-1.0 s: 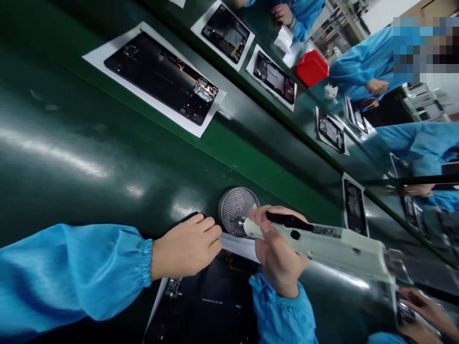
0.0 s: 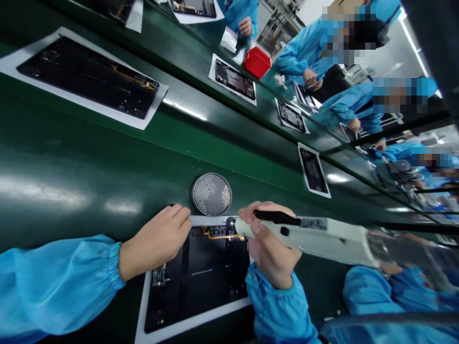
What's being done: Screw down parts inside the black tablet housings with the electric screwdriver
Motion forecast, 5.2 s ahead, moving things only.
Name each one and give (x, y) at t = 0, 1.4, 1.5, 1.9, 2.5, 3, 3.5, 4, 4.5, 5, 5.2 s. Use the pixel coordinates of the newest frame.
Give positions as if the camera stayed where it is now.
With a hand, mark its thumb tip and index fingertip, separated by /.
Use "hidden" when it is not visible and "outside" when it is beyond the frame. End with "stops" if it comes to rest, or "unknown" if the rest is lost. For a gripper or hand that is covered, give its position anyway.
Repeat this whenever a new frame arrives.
white electric screwdriver: (308, 237) (270, 235) (269, 235) (266, 245) (273, 217) (269, 216) (272, 216) (266, 231) (260, 233) (258, 241) (294, 234)
black tablet housing on white sheet: (199, 274) (195, 280) (195, 280) (195, 281) (196, 281) (195, 282) (197, 282) (195, 284) (196, 284) (195, 280) (197, 275)
left hand: (183, 226)/(185, 232) (200, 243)/(198, 242) (201, 243)/(198, 241) (200, 245)/(197, 243) (201, 245)/(208, 233) (203, 243)/(207, 233) (201, 241)/(205, 234) (201, 243)/(201, 238) (201, 243)/(199, 241) (197, 241)/(198, 238) (192, 233)/(200, 226)
right hand: (253, 222)/(263, 210) (226, 226)/(230, 215) (225, 226)/(229, 215) (218, 231)/(223, 223) (233, 208)/(238, 196) (231, 209)/(235, 199) (236, 210)/(239, 198) (224, 226)/(226, 213) (221, 227)/(222, 216) (216, 230)/(219, 222) (243, 221)/(250, 211)

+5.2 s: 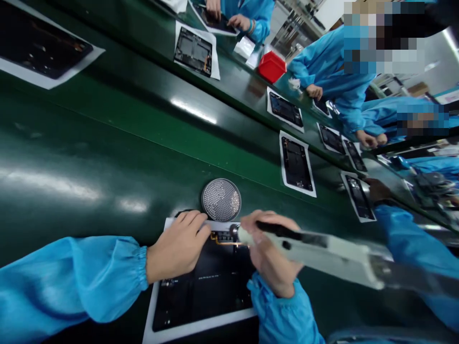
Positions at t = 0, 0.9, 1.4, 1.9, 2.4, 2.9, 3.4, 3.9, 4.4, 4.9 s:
white electric screwdriver: (308, 249) (389, 227) (329, 198) (342, 196) (409, 227) (367, 220) (315, 211) (282, 193) (277, 194) (327, 241)
black tablet housing on white sheet: (202, 279) (181, 145) (174, 107) stops
black tablet housing on white sheet: (297, 164) (297, 164) (297, 164) (303, 171) (311, 179) (223, 279) (212, 269) stops
left hand: (200, 236)/(208, 230) (213, 109)/(210, 114) (245, 152)/(245, 145) unknown
right hand: (253, 230)/(261, 221) (360, 209)/(358, 214) (318, 202)/(319, 190) (333, 202)/(334, 190) (403, 230)/(393, 214) unknown

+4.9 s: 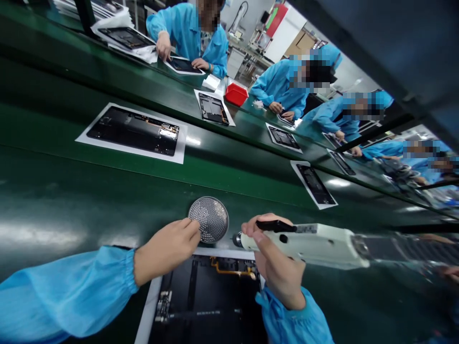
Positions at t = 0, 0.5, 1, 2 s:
white electric screwdriver: (305, 244) (275, 252) (278, 255) (276, 260)
black tablet housing on white sheet: (208, 302) (205, 314) (204, 318) (205, 321)
left hand: (190, 235)/(191, 243) (196, 256)/(197, 261) (211, 260)/(209, 262) (211, 278)/(207, 272)
right hand: (255, 229)/(261, 220) (235, 244)/(238, 233) (237, 246)/(240, 235) (232, 250)/(233, 240)

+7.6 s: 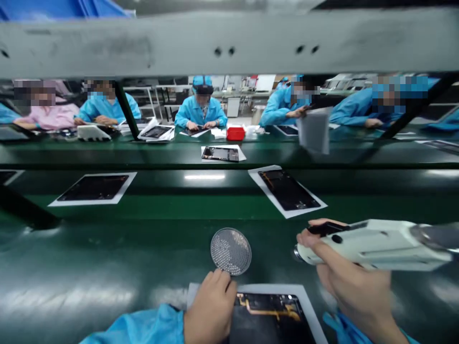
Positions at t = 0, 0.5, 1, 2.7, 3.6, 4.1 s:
white electric screwdriver: hidden outside (390, 215) hidden (270, 226) (264, 230)
black tablet housing on white sheet: (258, 320) (214, 250) (198, 193) (181, 193) stops
black tablet housing on white sheet: (288, 189) (288, 189) (288, 189) (302, 296) outside outside
left hand: (228, 301)/(232, 297) (209, 213)/(214, 215) (227, 189)/(224, 185) (236, 264)/(237, 250) (219, 304)/(224, 311) (219, 302)/(222, 305)

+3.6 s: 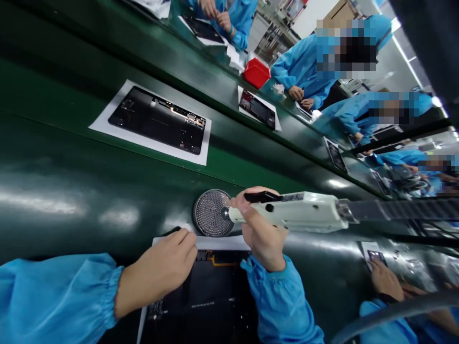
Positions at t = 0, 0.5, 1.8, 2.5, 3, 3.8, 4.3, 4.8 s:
white electric screwdriver: (290, 211) (275, 210) (322, 279) (297, 277) (289, 274) (279, 269) (292, 241) (287, 239)
black tablet housing on white sheet: (201, 301) (197, 294) (197, 307) (194, 305) (194, 308) stops
left hand: (185, 254)/(188, 256) (185, 250)/(186, 251) (188, 245)/(192, 248) (206, 251)/(205, 250) (205, 263)/(201, 261) (204, 268)/(199, 266) (203, 269)/(209, 258) (204, 270)/(207, 260)
right hand: (242, 203)/(249, 194) (233, 205)/(238, 195) (258, 253)/(269, 241) (237, 252)/(246, 242) (232, 253)/(239, 242) (230, 253)/(235, 246) (246, 226)/(254, 218) (241, 225)/(249, 219)

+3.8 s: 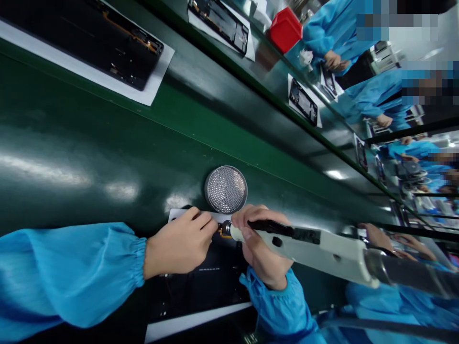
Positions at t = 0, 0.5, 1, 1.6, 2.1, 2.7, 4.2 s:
white electric screwdriver: (301, 247) (316, 222) (311, 219) (308, 218) (307, 218) (335, 255) (280, 228)
left hand: (212, 239)/(206, 237) (211, 241)/(216, 231) (211, 241)/(214, 232) (212, 243)/(215, 230) (212, 242)/(216, 228) (212, 240)/(211, 230) (204, 227)/(208, 221)
right hand: (245, 228)/(253, 222) (263, 203)/(274, 196) (257, 203)/(268, 197) (257, 202)/(268, 196) (258, 203)/(268, 198) (267, 230)/(280, 218) (243, 216)/(248, 206)

